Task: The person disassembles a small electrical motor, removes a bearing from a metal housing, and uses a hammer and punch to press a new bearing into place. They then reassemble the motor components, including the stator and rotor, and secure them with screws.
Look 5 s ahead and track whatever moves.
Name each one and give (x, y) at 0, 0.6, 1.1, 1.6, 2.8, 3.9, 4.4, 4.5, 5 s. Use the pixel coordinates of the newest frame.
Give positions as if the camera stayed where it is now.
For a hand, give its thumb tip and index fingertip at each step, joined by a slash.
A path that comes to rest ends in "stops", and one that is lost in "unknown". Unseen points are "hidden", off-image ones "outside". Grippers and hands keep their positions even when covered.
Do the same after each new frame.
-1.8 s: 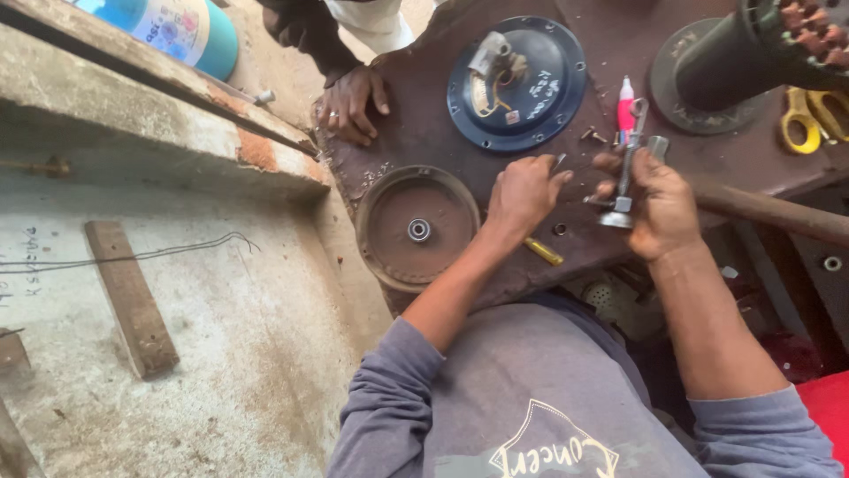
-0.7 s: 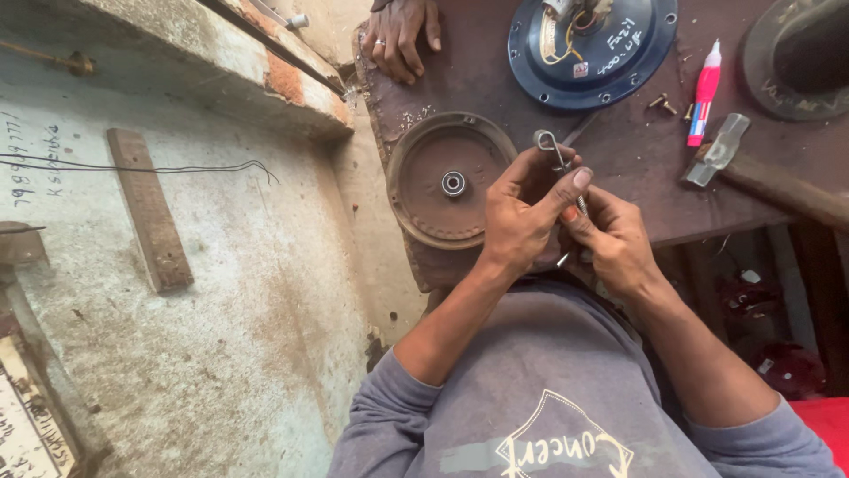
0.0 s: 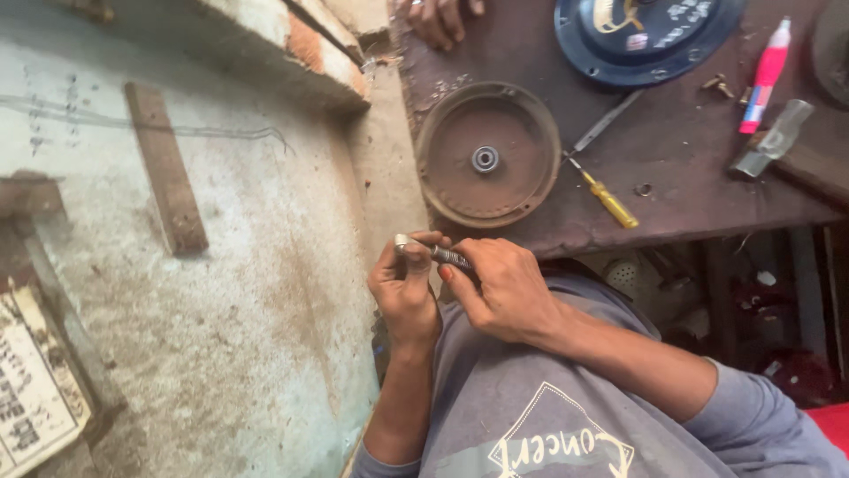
threaded steel bearing puller with bearing: (455, 262) (426, 251) (462, 259) (502, 220) (553, 314) (593, 394) (564, 344) (567, 301) (601, 207)
flat metal blade with loop handle: (410, 244) (389, 243) (435, 262) (474, 225) (511, 326) (551, 396) (531, 350) (539, 304) (571, 206)
left hand: (421, 246)/(438, 239) (391, 240)/(412, 238) (439, 268)/(425, 258) (490, 235)/(463, 239) (514, 350)/(495, 332) (543, 413)/(526, 408) (543, 367)/(515, 352) (555, 319)/(527, 306) (589, 223)/(566, 214)
right hand: (447, 272)/(455, 263) (428, 262)/(435, 255) (472, 268)/(471, 251) (510, 230)/(511, 211) (561, 336)/(584, 309) (618, 418)/(648, 390) (595, 370)/(608, 346) (593, 324)/(609, 303) (630, 226)/(645, 211)

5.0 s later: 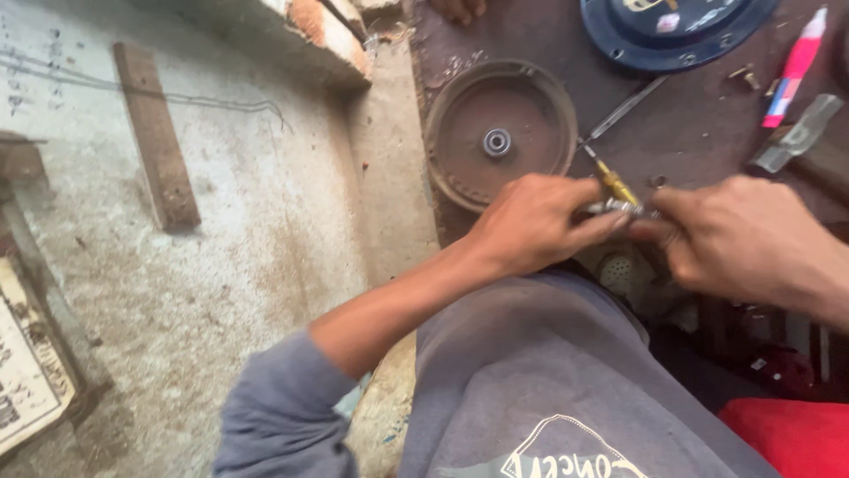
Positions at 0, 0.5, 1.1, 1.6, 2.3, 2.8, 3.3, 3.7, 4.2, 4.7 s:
threaded steel bearing puller with bearing: (631, 211) (616, 269) (597, 343) (594, 381) (620, 438) (615, 444) (623, 466) (593, 463) (680, 277) (713, 212)
flat metal blade with loop handle: (600, 207) (578, 268) (550, 346) (537, 389) (568, 430) (572, 457) (557, 473) (537, 450) (644, 260) hidden
wooden-handled hammer: (816, 153) (816, 153) (816, 153) (816, 153) (816, 153) (816, 153) (816, 153) (816, 153) (816, 153) outside
left hand: (621, 226)/(595, 215) (537, 460)/(524, 455) (583, 365)/(539, 360) (548, 416)/(530, 411) (563, 441)/(551, 439) (545, 456)/(540, 442) (530, 471)/(542, 453) (538, 458)/(522, 439) (662, 276)/(613, 263) (737, 203)/(719, 176)
right hand: (657, 233)/(673, 219) (659, 457)/(665, 437) (609, 367)/(638, 348) (621, 403)/(633, 373) (628, 444)/(652, 398) (615, 422)/(631, 394) (653, 449)/(641, 411) (651, 459)/(649, 429) (754, 230)/(718, 216) (767, 270)/(746, 282)

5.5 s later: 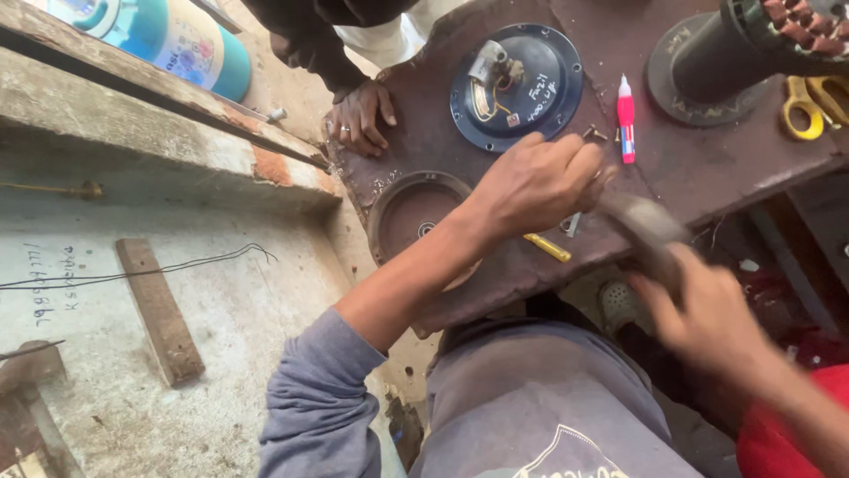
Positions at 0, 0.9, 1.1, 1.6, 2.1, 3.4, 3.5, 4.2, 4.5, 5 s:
threaded steel bearing puller with bearing: (584, 202) (558, 201) (555, 201) (545, 202) (536, 202) (548, 343) (545, 346) (531, 364) (551, 407) (553, 422)
flat metal blade with loop handle: hidden hidden hidden hidden hidden (520, 337) (509, 344) (506, 370) (520, 408) (519, 421)
wooden-handled hammer: (663, 252) (657, 284) (653, 275) (659, 252) (658, 256) (602, 134) stops
left hand: (602, 177)/(574, 178) (562, 171)/(539, 178) (573, 175)/(546, 181) (560, 186)/(537, 185) (533, 157)/(514, 167) (520, 337)/(497, 335) (513, 364)/(485, 347) (503, 387)/(473, 379) (512, 431)/(486, 414) (514, 437)/(503, 427)
right hand: (642, 289)/(658, 271) (638, 304)/(653, 282) (633, 293)/(637, 275) (647, 278)/(662, 274) (650, 280)/(674, 280) (549, 371)/(538, 333) (544, 371)/(546, 338) (547, 383)/(546, 351) (586, 431)/(591, 399) (570, 448)/(585, 405)

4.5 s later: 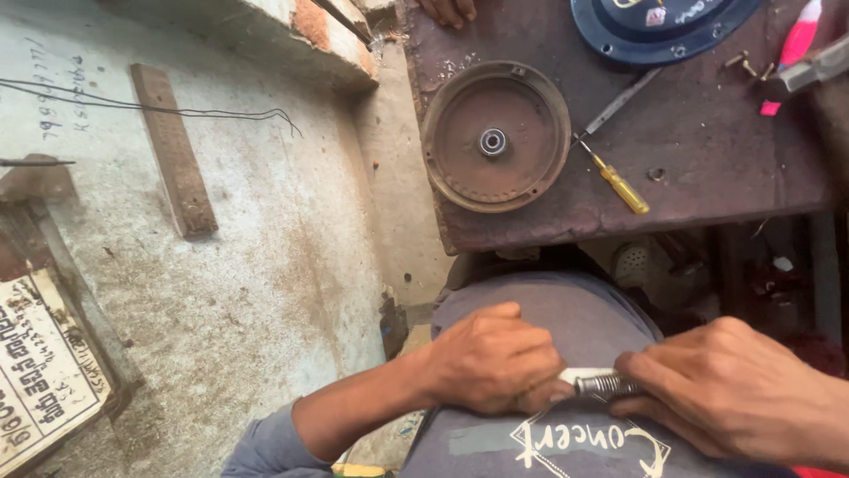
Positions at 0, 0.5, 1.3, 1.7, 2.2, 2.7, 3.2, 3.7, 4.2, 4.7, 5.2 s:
threaded steel bearing puller with bearing: (608, 385) (607, 400) (625, 419) (619, 423) (625, 430) (643, 367) (646, 378) (685, 351) (679, 302) (696, 253) (688, 274)
flat metal blade with loop handle: (570, 376) (568, 390) (569, 409) (567, 409) (571, 419) (584, 327) (602, 338) (651, 304) hidden hidden hidden
wooden-handled hammer: (820, 80) (820, 80) (820, 80) (820, 80) (820, 80) (820, 80) (820, 80) (820, 80) outside outside (730, 452)
left hand: (567, 400)/(539, 375) (566, 406)/(554, 393) (574, 429)/(568, 411) (564, 421)/(561, 407) (564, 433)/(567, 419) (561, 316)/(568, 311) (587, 329)/(598, 325) (646, 354)/(621, 269) (663, 240)/(694, 293) (708, 208)/(726, 241) (711, 233)/(718, 260)
right hand: (633, 416)/(646, 385) (615, 429)/(642, 390) (649, 450)/(639, 400) (634, 452)/(648, 402) (650, 459)/(638, 415) (635, 412)/(647, 349) (638, 432)/(647, 359) (656, 394)/(705, 328) outside (783, 309)/(796, 298) (644, 414)/(650, 408)

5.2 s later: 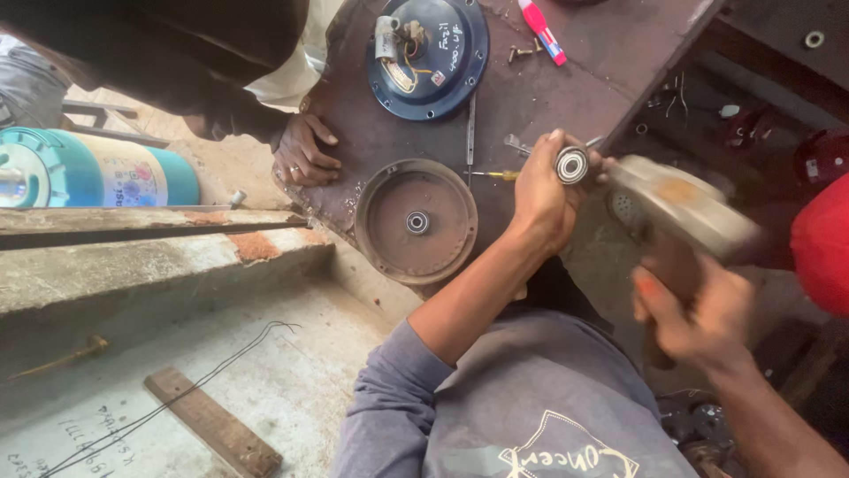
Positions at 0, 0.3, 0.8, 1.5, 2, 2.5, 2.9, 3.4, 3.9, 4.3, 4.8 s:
threaded steel bearing puller with bearing: (572, 166) (593, 141) (595, 145) (552, 198) (534, 195) (540, 277) (536, 296) (553, 352) (569, 334) (584, 367) (582, 336)
flat metal blade with loop handle: hidden hidden hidden (561, 123) (494, 142) (509, 270) (503, 293) (522, 376) (532, 355) (539, 392) (539, 362)
wooden-handled hammer: (674, 252) (643, 225) (669, 206) (641, 58) (534, 98) stops
left hand: (555, 131)/(576, 141) (580, 115)/(602, 130) (586, 120)/(605, 128) (574, 231)/(548, 156) (569, 253)/(512, 159) (512, 285)/(489, 272) (507, 302)/(476, 298) (525, 391)/(484, 390) (529, 365)/(513, 363) (536, 394)/(530, 390) (537, 370)/(536, 367)
right hand: (643, 279)/(648, 272) (632, 271)/(649, 258) (643, 254)/(656, 239) (613, 92)/(644, 54) (534, 207)/(521, 204) (550, 294)/(555, 310) (548, 311)/(543, 320) (569, 366)/(582, 333) (589, 329)/(599, 311) (603, 400)/(606, 344) (591, 362)/(607, 317)

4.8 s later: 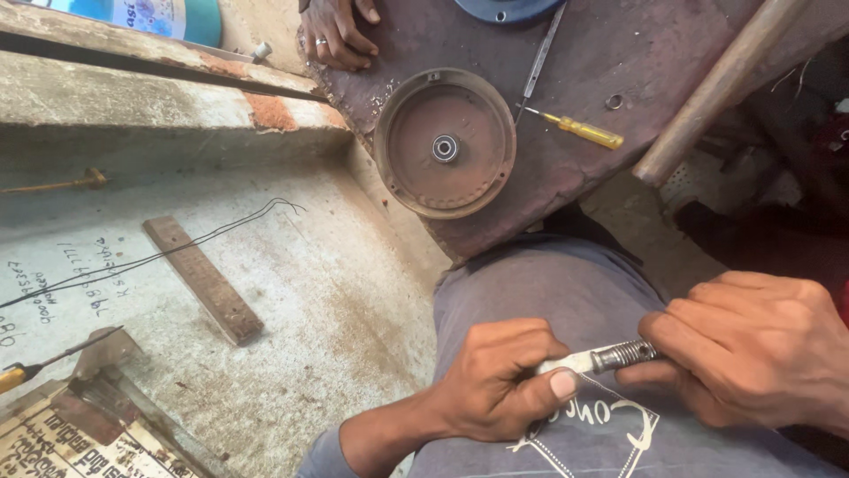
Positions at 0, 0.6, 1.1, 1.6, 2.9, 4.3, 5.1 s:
threaded steel bearing puller with bearing: (627, 355) (635, 389) (662, 420) (658, 408) (695, 47) outside outside
flat metal blade with loop handle: (568, 364) (592, 381) (593, 424) (595, 407) (656, 53) (601, 41) (614, 17)
wooden-handled hammer: (716, 86) (716, 86) (716, 86) (716, 86) (740, 161) outside (727, 64)
left hand: (570, 379)/(565, 370) (575, 381)/(565, 414) (587, 432)/(569, 435) (575, 414)/(546, 430) (635, 47)/(613, 100) (581, 45)/(553, 89) (597, 89)/(578, 84)
right hand: (622, 379)/(660, 340) (639, 400)/(684, 343) (638, 429)/(713, 375) (636, 413)/(688, 370) (713, 178)/(740, 160) (785, 260)/(797, 243) outside

